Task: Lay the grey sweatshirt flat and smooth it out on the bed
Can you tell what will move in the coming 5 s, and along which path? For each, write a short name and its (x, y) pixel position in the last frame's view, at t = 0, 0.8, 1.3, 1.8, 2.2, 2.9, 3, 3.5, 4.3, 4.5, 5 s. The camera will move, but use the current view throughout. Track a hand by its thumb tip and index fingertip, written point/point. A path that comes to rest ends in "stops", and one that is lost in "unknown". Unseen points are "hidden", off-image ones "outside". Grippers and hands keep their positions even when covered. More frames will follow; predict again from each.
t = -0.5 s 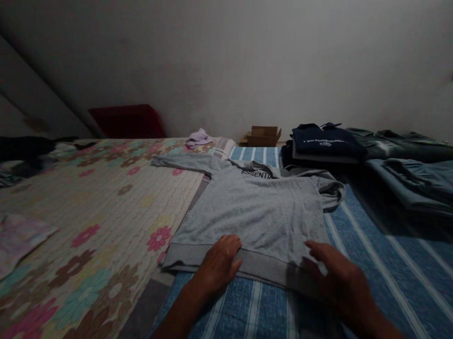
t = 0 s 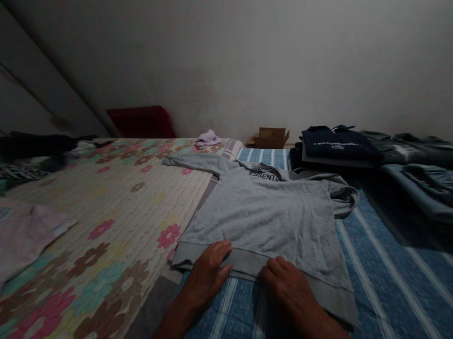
grey sweatshirt: (268, 213) (267, 216) (266, 216) (266, 217) (263, 217) (265, 215) (263, 216) stops
left hand: (228, 265)/(233, 250) (194, 267)/(201, 254) (189, 262)/(197, 262) (183, 270)/(197, 256) (178, 265)/(186, 257) (201, 220)/(197, 222) (206, 209)/(202, 211) (206, 205)/(206, 209) (205, 203)/(205, 206) stops
right hand: (272, 281)/(263, 282) (275, 280)/(264, 285) (275, 283)/(266, 288) (266, 283)/(258, 286) (254, 273)/(253, 281) (249, 287)/(251, 288) (249, 287)/(251, 287) (248, 289)/(251, 288) (261, 281)/(261, 281) (315, 228)/(311, 226) (326, 224)/(326, 230)

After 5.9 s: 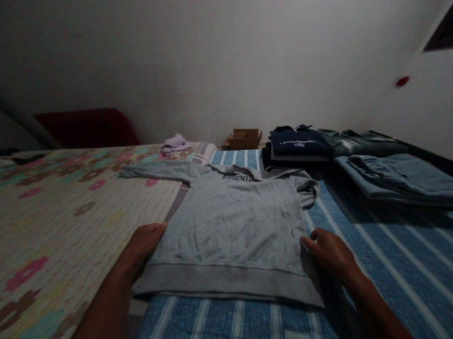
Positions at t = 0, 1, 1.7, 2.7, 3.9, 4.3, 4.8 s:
left hand: (171, 224)/(167, 238) (162, 248)/(163, 248) (158, 246)/(157, 249) (161, 259)/(154, 264) (247, 277)/(244, 245) (251, 255)/(244, 233) (254, 246)/(247, 224)
right hand: (304, 238)/(310, 245) (308, 252)/(310, 262) (308, 252)/(322, 275) (319, 275)/(313, 264) (281, 264)/(281, 243) (283, 263)/(283, 245) (305, 198)/(307, 202)

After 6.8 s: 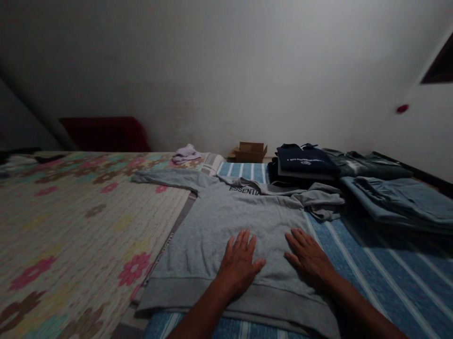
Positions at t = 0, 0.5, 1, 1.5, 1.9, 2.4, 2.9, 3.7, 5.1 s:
left hand: (263, 262)/(256, 239) (262, 264)/(256, 240) (267, 225)/(259, 212) (257, 236)/(255, 227) (209, 326)/(219, 318) (207, 298)/(217, 300) (198, 318)/(207, 328) (164, 313)/(175, 316) unknown
right hand: (286, 254)/(286, 236) (268, 308)/(261, 285) unknown

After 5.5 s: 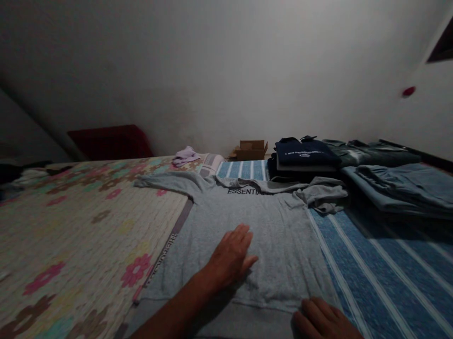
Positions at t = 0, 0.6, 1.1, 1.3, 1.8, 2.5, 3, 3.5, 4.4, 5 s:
grey sweatshirt: (245, 238) (243, 232) (243, 226) (245, 225) (248, 224) (248, 224) (247, 224) stops
left hand: (251, 261)/(254, 240) (264, 228)/(261, 218) (243, 192)/(243, 193) (245, 189)/(244, 186) (246, 185)/(241, 181) (246, 184)/(241, 181) (231, 187)/(225, 184) (223, 181)/(223, 180) (219, 176)/(222, 172) (226, 188)/(223, 186)

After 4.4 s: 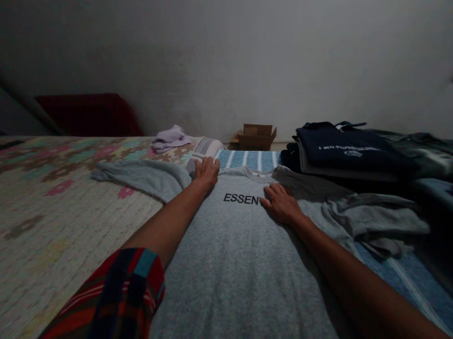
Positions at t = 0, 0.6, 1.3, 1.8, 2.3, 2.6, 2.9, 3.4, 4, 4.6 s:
grey sweatshirt: (250, 247) (246, 249) (248, 248) (247, 247) (248, 247) (247, 247) (246, 247) (246, 248) (245, 244) (253, 255)
left hand: (214, 171)/(219, 166) (222, 191)/(219, 185) (218, 184)/(212, 169) (215, 185)/(214, 180) (215, 182)/(216, 178) (213, 184)/(217, 178) (213, 183)/(216, 178) (211, 182)/(209, 172) (229, 189)/(220, 180) (267, 216)/(256, 200)
right hand: (261, 200)/(264, 195) (260, 199)/(264, 196) (261, 199)/(264, 195) (261, 200)/(264, 195) (261, 199)/(264, 195) (261, 199)/(264, 196) (261, 199)/(264, 196) (261, 199)/(264, 195) (261, 197)/(265, 193) (281, 229)/(284, 221)

